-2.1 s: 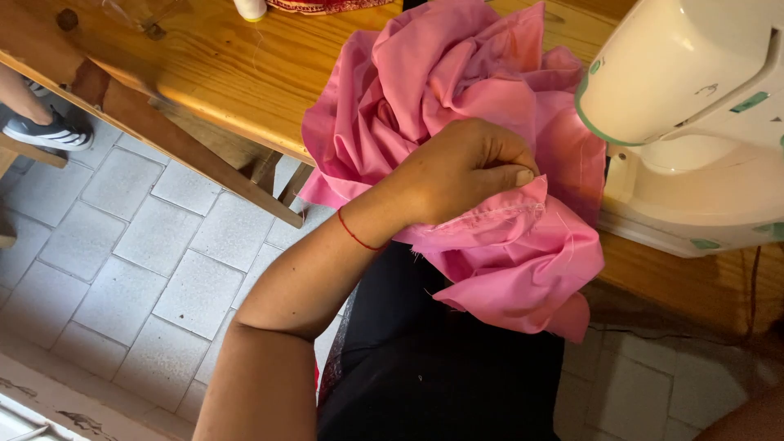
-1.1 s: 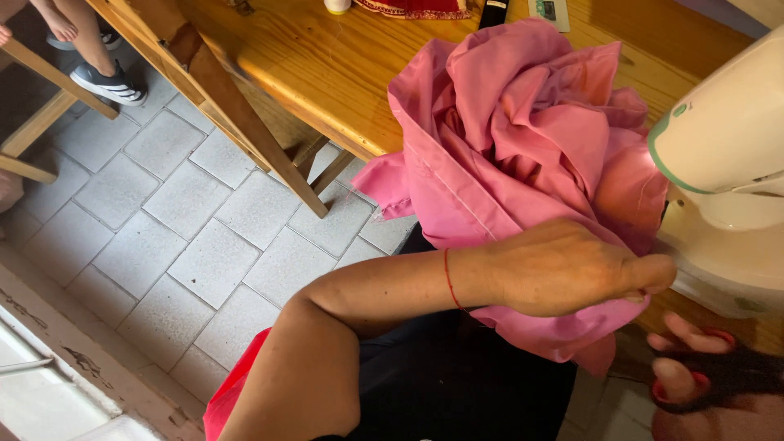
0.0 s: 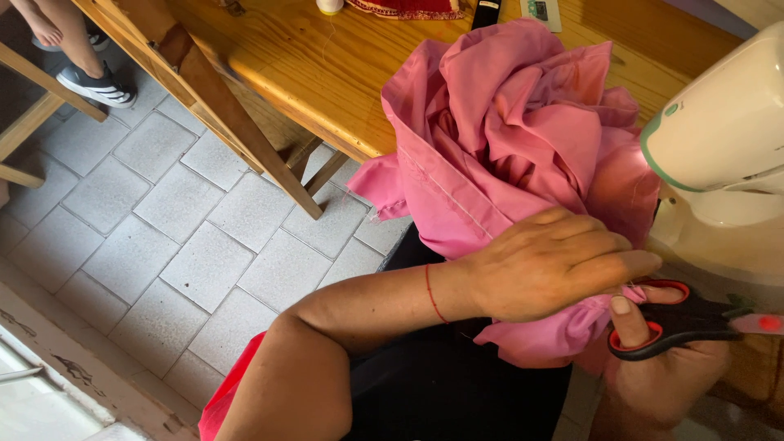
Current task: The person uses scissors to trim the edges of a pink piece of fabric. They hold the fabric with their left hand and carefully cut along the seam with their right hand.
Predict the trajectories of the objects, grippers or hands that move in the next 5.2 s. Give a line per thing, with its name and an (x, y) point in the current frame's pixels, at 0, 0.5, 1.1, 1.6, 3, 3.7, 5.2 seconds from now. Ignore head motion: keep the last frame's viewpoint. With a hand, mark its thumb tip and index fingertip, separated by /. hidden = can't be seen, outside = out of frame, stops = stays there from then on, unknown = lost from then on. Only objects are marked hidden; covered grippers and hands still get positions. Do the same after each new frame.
pink fabric: (514, 178) (541, 189) (557, 193) (549, 183) (542, 191) (544, 163) (554, 185)
black and red scissors: (729, 321) outside outside (759, 296) (748, 301) (720, 283) (726, 305)
left hand: (612, 281)/(640, 265) (511, 220)/(531, 197) (532, 205)/(543, 216) (560, 218)/(551, 219) (498, 164)/(497, 159) (625, 256)/(627, 252) (595, 281)/(608, 279)
right hand: (617, 295)/(635, 301) (664, 301)/(692, 307) (661, 297)/(690, 299) (647, 287)/(673, 285) (641, 298)/(662, 299) (611, 288)/(630, 286) (609, 301)/(636, 296)

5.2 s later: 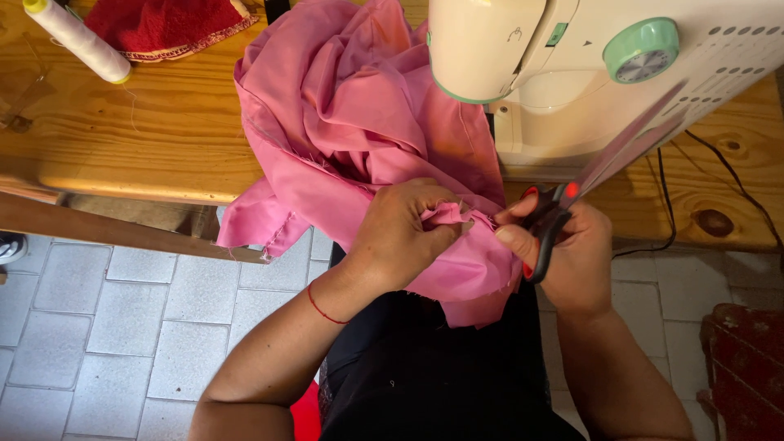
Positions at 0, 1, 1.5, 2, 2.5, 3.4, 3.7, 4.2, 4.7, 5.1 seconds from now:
black and red scissors: (578, 186) (556, 187) (547, 197) (544, 237) (542, 255) (548, 254) (542, 254) stops
left hand: (461, 223)/(470, 217) (478, 238)/(475, 226) (473, 230)/(478, 220) (476, 227)/(479, 216) (470, 226)/(473, 210) (471, 224)/(450, 233) (469, 224)/(440, 223) (467, 227)/(464, 224) (470, 227)/(439, 233) (468, 221)/(466, 223)
right hand: (489, 232)/(510, 215) (478, 228)/(494, 217) (485, 238)/(502, 225) (535, 301)/(548, 242) (550, 311)/(589, 287) (559, 294)/(610, 287) (552, 298)/(603, 286) (553, 295)/(607, 283) (553, 288)/(605, 280) (549, 300)/(595, 280)

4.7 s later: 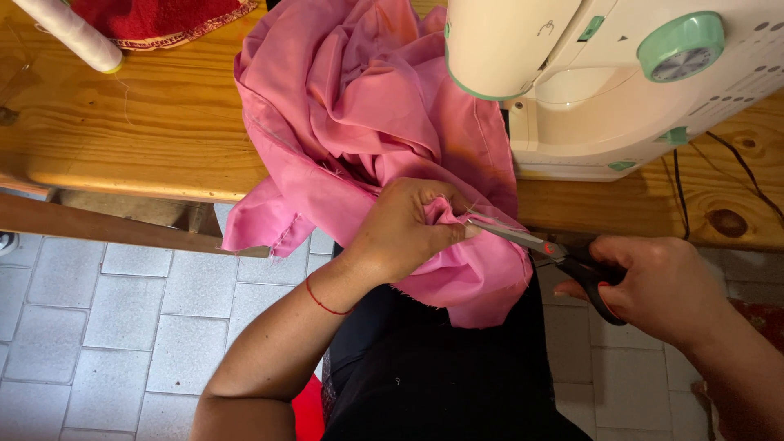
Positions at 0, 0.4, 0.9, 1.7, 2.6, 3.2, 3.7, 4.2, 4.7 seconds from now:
pink fabric: (390, 149) (389, 149) (389, 149) (385, 151) (382, 151) (380, 151) (380, 152) (373, 147) (375, 144)
black and red scissors: (551, 250) (548, 252) (552, 254) (554, 250) (548, 247) (551, 248) (543, 246) (563, 249) (567, 252)
left hand: (480, 229)/(448, 236) (479, 224)/(477, 226) (481, 224)/(478, 226) (478, 230)/(488, 215) (466, 227)/(487, 219) (464, 221)/(471, 222) (464, 227)/(486, 220) (422, 209)/(422, 219) (431, 218)/(425, 210)
right hand: (561, 290)/(615, 282) (557, 302)/(605, 282) (560, 303)/(617, 287) (563, 295)/(611, 279) (558, 294)/(613, 280) (559, 295)/(612, 281) (552, 293)/(601, 275) (573, 294)/(623, 280) (578, 296)/(627, 284)

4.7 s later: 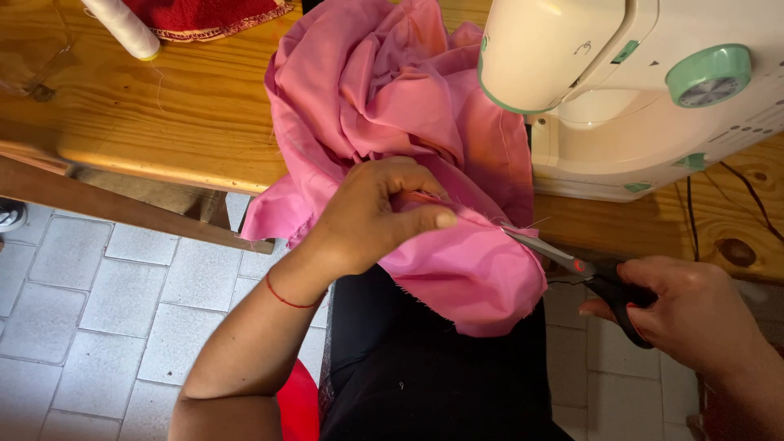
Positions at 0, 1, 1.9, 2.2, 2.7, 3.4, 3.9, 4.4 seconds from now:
black and red scissors: (579, 267) (569, 263) (560, 256) (561, 257) (553, 253) stops
left hand: (459, 218)/(452, 211) (484, 224)/(486, 219) (478, 220)/(482, 225) (479, 218)/(477, 227) (480, 221)/(485, 223) (481, 218)/(479, 222) (479, 226)/(498, 217) (480, 215)/(494, 213)
right hand: (588, 311)/(638, 303) (574, 306)/(628, 302) (566, 306)/(610, 287) (566, 301)/(620, 293) (559, 302)/(595, 277) (558, 299)/(597, 279) (559, 293)/(603, 281) (555, 299)/(593, 276)

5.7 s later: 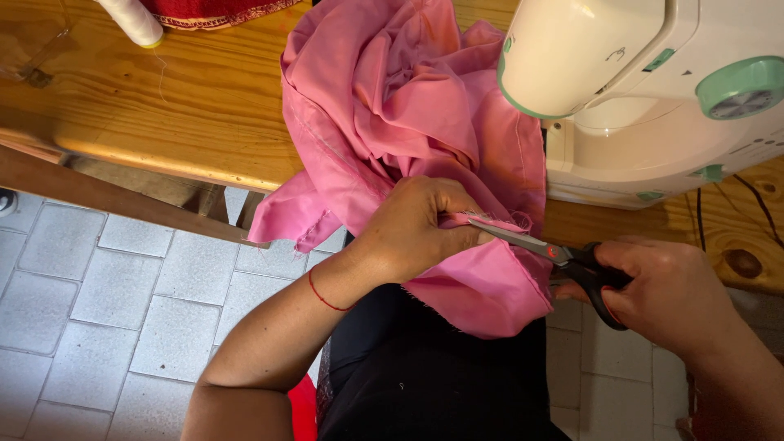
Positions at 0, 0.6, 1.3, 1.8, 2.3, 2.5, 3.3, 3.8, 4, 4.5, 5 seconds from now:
black and red scissors: (554, 252) (578, 259) (583, 263) (577, 261) (575, 259) (574, 260) (562, 257) (562, 258) (559, 257) (554, 252) (550, 250)
left hand: (486, 234)/(498, 225) (395, 203)/(423, 178) (448, 211)/(446, 200) (452, 213)/(451, 207) (462, 208)/(467, 204) (476, 216)/(471, 212) (472, 211)/(468, 211) (472, 214)/(468, 213) (473, 214)/(469, 215) stops
right hand: (561, 297)/(611, 285) (581, 306)/(631, 297) (589, 305)/(631, 297) (581, 305)/(634, 302) (579, 303)/(625, 297) (579, 304)/(617, 289) (568, 307)/(600, 281) (570, 303)/(610, 290) (566, 306)/(598, 282) (563, 298)/(609, 288) (555, 297)/(600, 284)

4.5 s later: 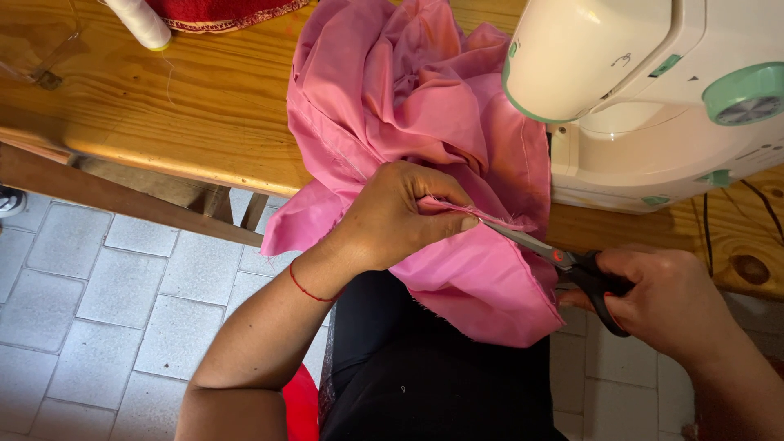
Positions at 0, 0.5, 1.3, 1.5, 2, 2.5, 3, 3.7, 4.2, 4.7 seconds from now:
black and red scissors: (559, 256) (554, 254) (551, 253) (547, 252) (578, 258) (593, 266) (584, 264) (570, 257) (565, 253) (559, 253)
left hand: (477, 220)/(472, 220) (476, 222)/(476, 224) (473, 226)/(481, 224) (473, 231)/(486, 230) (437, 198)/(438, 197) (460, 198)/(440, 204) (470, 204)/(458, 205) (502, 217)/(503, 210) (507, 211)/(505, 207) (498, 209)/(492, 211)
right hand: (567, 303)/(613, 293) (559, 302)/(605, 289) (562, 297)/(606, 286) (560, 295)/(605, 282) (580, 302)/(635, 301) (595, 309)/(640, 309) (587, 309)/(632, 306) (575, 300)/(621, 295) (571, 297)/(617, 292) (567, 300)/(604, 286)

